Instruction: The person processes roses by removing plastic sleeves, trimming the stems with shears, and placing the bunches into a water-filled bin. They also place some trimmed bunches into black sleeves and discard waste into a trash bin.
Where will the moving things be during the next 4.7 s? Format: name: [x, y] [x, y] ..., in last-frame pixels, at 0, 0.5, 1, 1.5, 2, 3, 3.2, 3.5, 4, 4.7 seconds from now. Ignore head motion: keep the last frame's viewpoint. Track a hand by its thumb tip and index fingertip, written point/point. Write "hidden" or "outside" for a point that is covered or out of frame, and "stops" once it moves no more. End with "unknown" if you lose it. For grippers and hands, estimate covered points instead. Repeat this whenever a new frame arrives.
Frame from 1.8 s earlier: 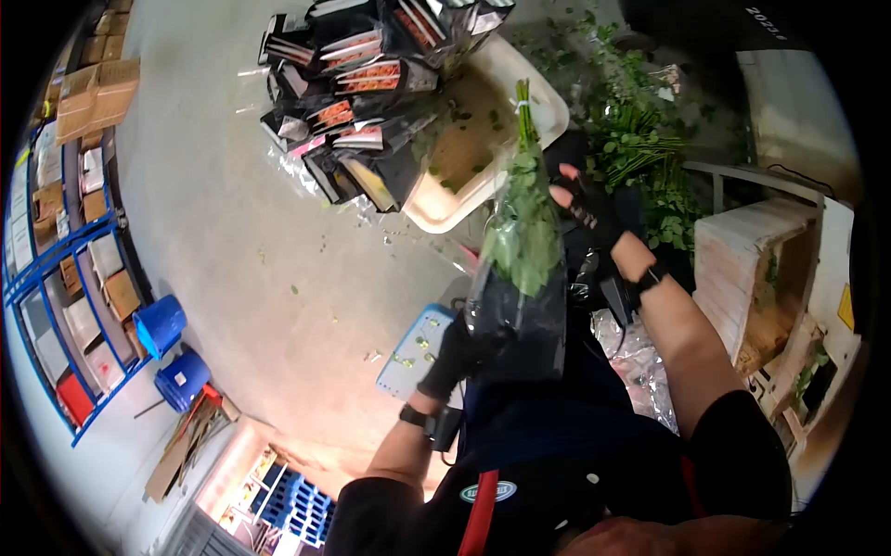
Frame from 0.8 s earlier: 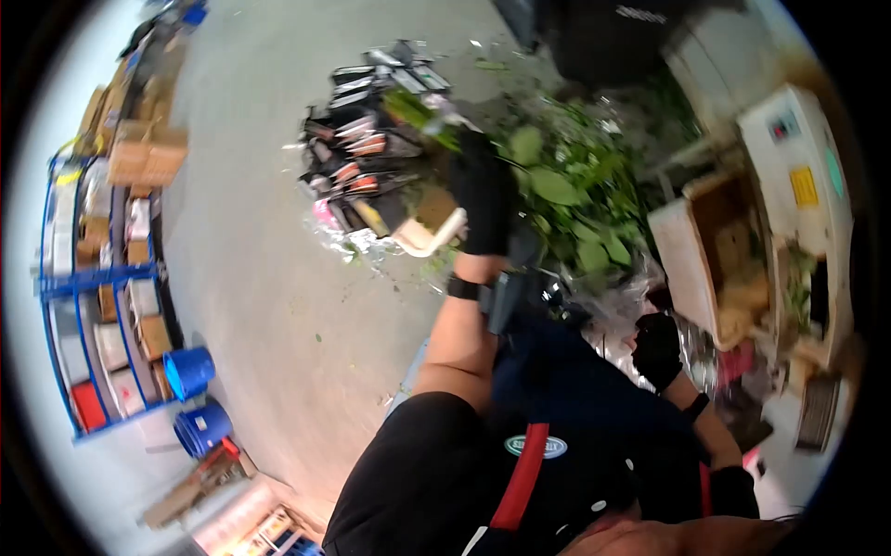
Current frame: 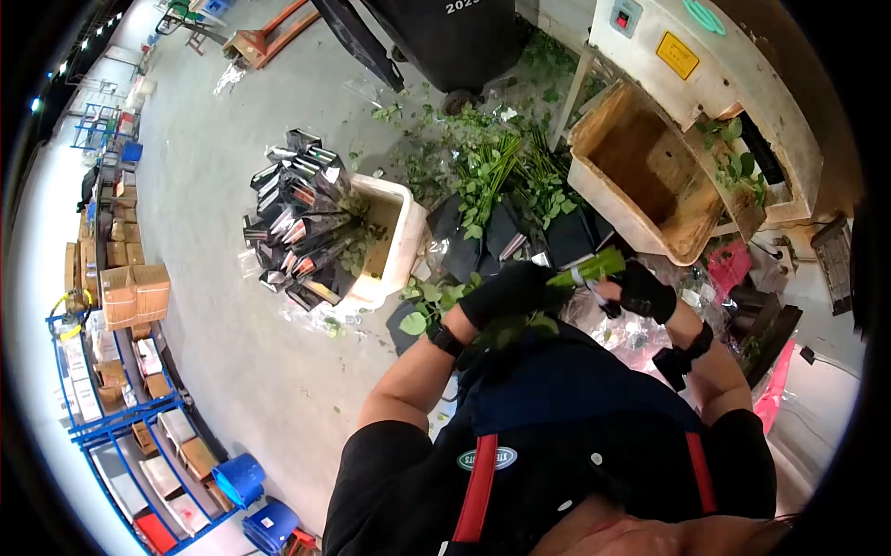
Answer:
rose bunch in black wrap: [480, 303] [475, 269] [475, 185] hidden hidden hidden hidden hidden hidden hidden
white stem tie: [576, 277] [671, 194] hidden hidden hidden hidden hidden hidden hidden hidden
rose bunch in black wrap: hidden hidden hidden [301, 167] [299, 172] [397, 197] [389, 209] [400, 245] [419, 261] [450, 292]
clear plastic sleeve: hidden hidden hidden [301, 167] [302, 171] [410, 196] [403, 208] [418, 248] [445, 266] [469, 301]
white stem tie: hidden hidden hidden hidden hidden hidden hidden [345, 237] [357, 248] [389, 254]
white stem tie: hidden hidden hidden hidden hidden hidden hidden hidden [348, 251] [376, 260]
left hand: [562, 300]/[554, 288] [487, 212]/[485, 209] [435, 192]/[430, 185] [338, 293]/[344, 294] [333, 246]/[335, 241] [328, 216]/[326, 212] [365, 238]/[365, 229] [348, 238]/[368, 231] [372, 253]/[375, 245] [406, 267]/[402, 252]
right hand: [597, 289]/[604, 290] [671, 225]/[682, 211] [548, 248]/[553, 226] [363, 201]/[372, 201] [306, 171]/[315, 165] [436, 197]/[437, 199] [428, 218]/[428, 218] [481, 279]/[480, 276] [525, 271]/[526, 266] [436, 291]/[428, 285]

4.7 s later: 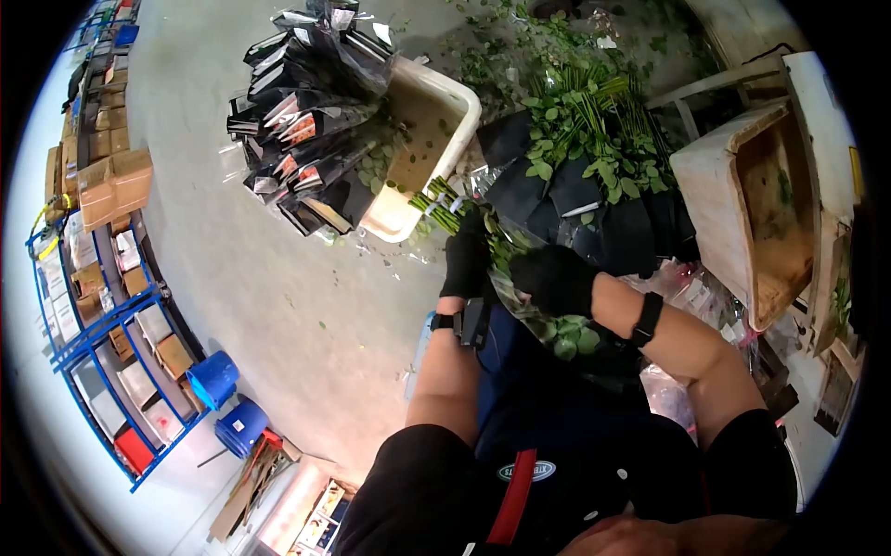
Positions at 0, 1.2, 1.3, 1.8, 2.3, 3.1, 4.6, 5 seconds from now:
rose bunch in black wrap: [550, 309] [576, 303] [577, 300] [613, 312] [604, 281] [588, 272] [658, 194] [597, 144]
clear plastic sleeve: [564, 317] [691, 374] [684, 367] hidden hidden hidden hidden hidden
white stem tie: [454, 204] [507, 198] [517, 201] [604, 199] [604, 165] [762, 153] hidden hidden
white stem tie: [430, 208] [479, 196] [488, 198] [582, 193] [585, 166] [579, 132] hidden hidden
left hand: [477, 232]/[475, 206] [529, 230]/[535, 209] [537, 232]/[543, 213] [620, 239]/[617, 224] [615, 217]/[614, 209] [600, 189]/[607, 180] [637, 123]/[649, 90] [515, 185]/[516, 169]
right hand: [532, 302]/[519, 287] [705, 402]/[707, 394] [718, 409]/[722, 401] [619, 221]/[619, 198] [612, 118]/[607, 122] [769, 157]/[771, 153] [678, 274]/[689, 242] [669, 221]/[677, 195]

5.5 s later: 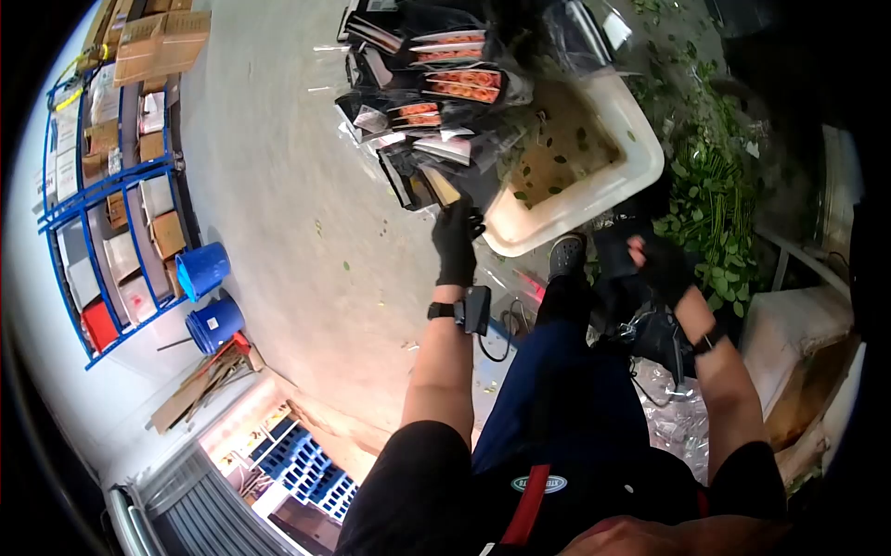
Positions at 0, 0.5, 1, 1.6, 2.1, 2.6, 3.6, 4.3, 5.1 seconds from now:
rose bunch in black wrap: [578, 35] [575, 31] [609, 124] [654, 275] [620, 322] [589, 355] [453, 287] [689, 379] [739, 379]
clear plastic sleeve: [578, 35] [574, 30] [614, 127] [663, 323] [586, 380] [543, 420] [450, 365] [686, 473] [700, 396]
white stem tie: hidden hidden hidden [635, 103] [730, 269] [686, 321] hidden hidden hidden
left hand: [462, 203]/[468, 205] [499, 209]/[509, 210] [573, 185]/[582, 182] [659, 245]/[657, 235] [630, 349]/[623, 323] [582, 394]/[578, 368] [469, 303]/[461, 288] [714, 408]/[721, 373] [805, 372]/[802, 324]
right hand: [639, 253]/[640, 245] [599, 36]/[613, 39] [631, 154]/[641, 160] [651, 430]/[652, 419] [745, 321]/[735, 326] [743, 331]/[725, 342] unknown

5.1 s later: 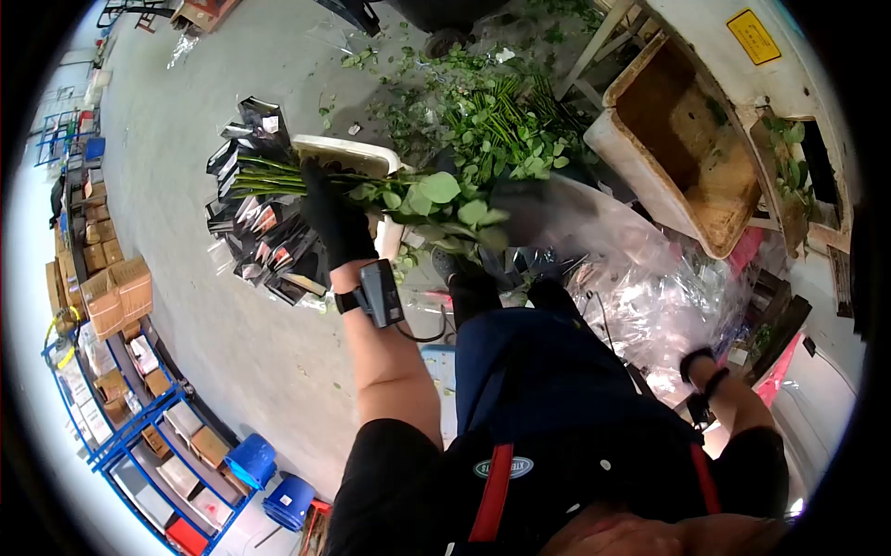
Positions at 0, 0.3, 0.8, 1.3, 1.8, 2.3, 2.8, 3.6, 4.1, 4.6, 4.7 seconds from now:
rose bunch in black wrap: [439, 206] [514, 211] [477, 154] hidden hidden hidden hidden hidden hidden hidden hidden
clear plastic sleeve: [620, 250] [655, 311] hidden hidden hidden hidden hidden hidden hidden hidden hidden
rose bunch in black wrap: [265, 220] [265, 220] [265, 220] [265, 220] [268, 210] [324, 179] [419, 240] [482, 244] [487, 249] [479, 258] [479, 264]
clear plastic sleeve: hidden hidden hidden [237, 227] [258, 213] [314, 178] [414, 238] [486, 240] [533, 286] [508, 235] [509, 250]
white stem tie: hidden hidden hidden hidden hidden hidden [308, 223] [397, 186] stops
left hand: [319, 167]/[323, 156] [430, 165]/[413, 131] [434, 236]/[432, 221] [297, 239]/[299, 234] [294, 231]/[291, 228] [310, 228]/[316, 222] [322, 216]/[337, 207] [431, 209]/[431, 184] [431, 207]/[429, 186] [431, 200]/[429, 178] [430, 209]/[427, 182]
right hand: [672, 366]/[671, 355] [644, 275]/[655, 230] [560, 217]/[546, 197] [256, 214]/[253, 211] [269, 203]/[268, 202] [330, 173]/[342, 166] [554, 296]/[561, 277] [482, 271]/[483, 257] [560, 336]/[552, 332] [460, 209]/[462, 190] [476, 234]/[483, 228]

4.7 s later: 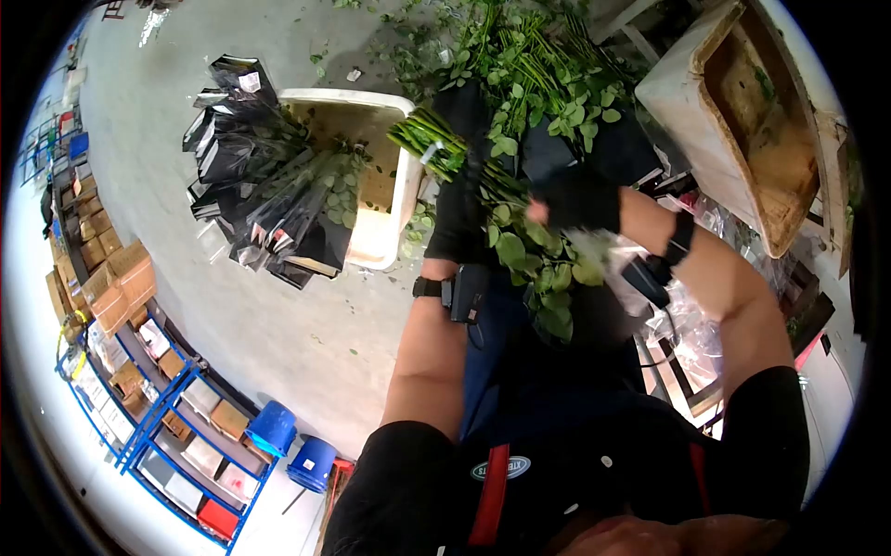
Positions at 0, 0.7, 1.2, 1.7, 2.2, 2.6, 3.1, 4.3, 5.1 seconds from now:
rose bunch in black wrap: [540, 257] [532, 242] [562, 270] [578, 253] [504, 245] [513, 266] [470, 288] [519, 219] [525, 211]
clear plastic sleeve: [588, 250] [621, 260] [617, 261] [716, 300] hidden hidden hidden hidden hidden
white stem tie: [430, 152] [432, 152] [533, 225] [639, 115] [624, 170] [674, 45] hidden hidden hidden
teal-handled shears: hidden hidden hidden hidden hidden hidden hidden [611, 130] [629, 118]
left hand: [478, 186]/[474, 150] [481, 178]/[496, 166] [593, 260]/[590, 228] [667, 181]/[654, 159] [621, 216]/[594, 207] [580, 255]/[562, 246] [495, 222]/[493, 223] [553, 142]/[543, 130] [567, 121]/[563, 114]
right hand: [546, 226]/[551, 216] [697, 272]/[696, 252] [644, 265]/[649, 253] [775, 323]/[784, 307] [651, 189]/[656, 182] [675, 80]/[674, 74] unknown

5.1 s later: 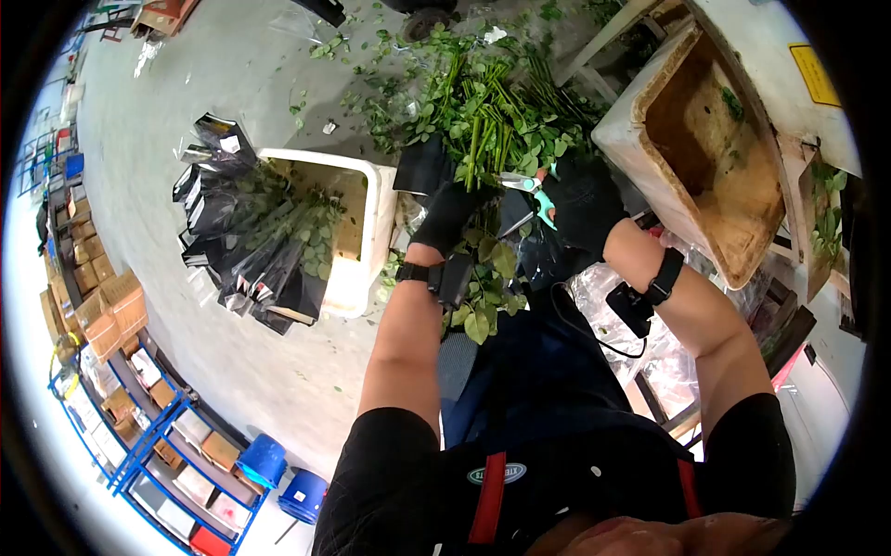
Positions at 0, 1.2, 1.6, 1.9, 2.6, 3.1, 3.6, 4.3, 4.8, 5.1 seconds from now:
rose bunch in black wrap: [480, 264] [516, 164] [516, 164] [516, 164] hidden hidden hidden hidden hidden hidden
rose bunch in black wrap: hidden [248, 284] [248, 284] [248, 284] [249, 264] [292, 220] [427, 300] [530, 347] [518, 343] [529, 363]
clear plastic sleeve: hidden hidden [251, 284] [251, 284] [252, 261] [297, 215] [447, 299] [554, 358] [552, 367] [551, 383]
left hand: [493, 196]/[494, 187] [397, 260]/[399, 255] [292, 302]/[299, 300] [289, 299]/[295, 294] [290, 296]/[289, 293] [310, 286]/[321, 282] [324, 270]/[335, 254] [477, 297]/[477, 274] [447, 312]/[443, 283] [479, 319]/[486, 291]
right hand: [555, 211]/[547, 180] [753, 147]/[753, 129] [724, 93]/[727, 83] [306, 212]/[306, 214] [251, 266]/[249, 264] [300, 221]/[315, 218] [573, 357]/[571, 333] [519, 310]/[519, 303] [640, 407]/[640, 396] [529, 386]/[523, 374]

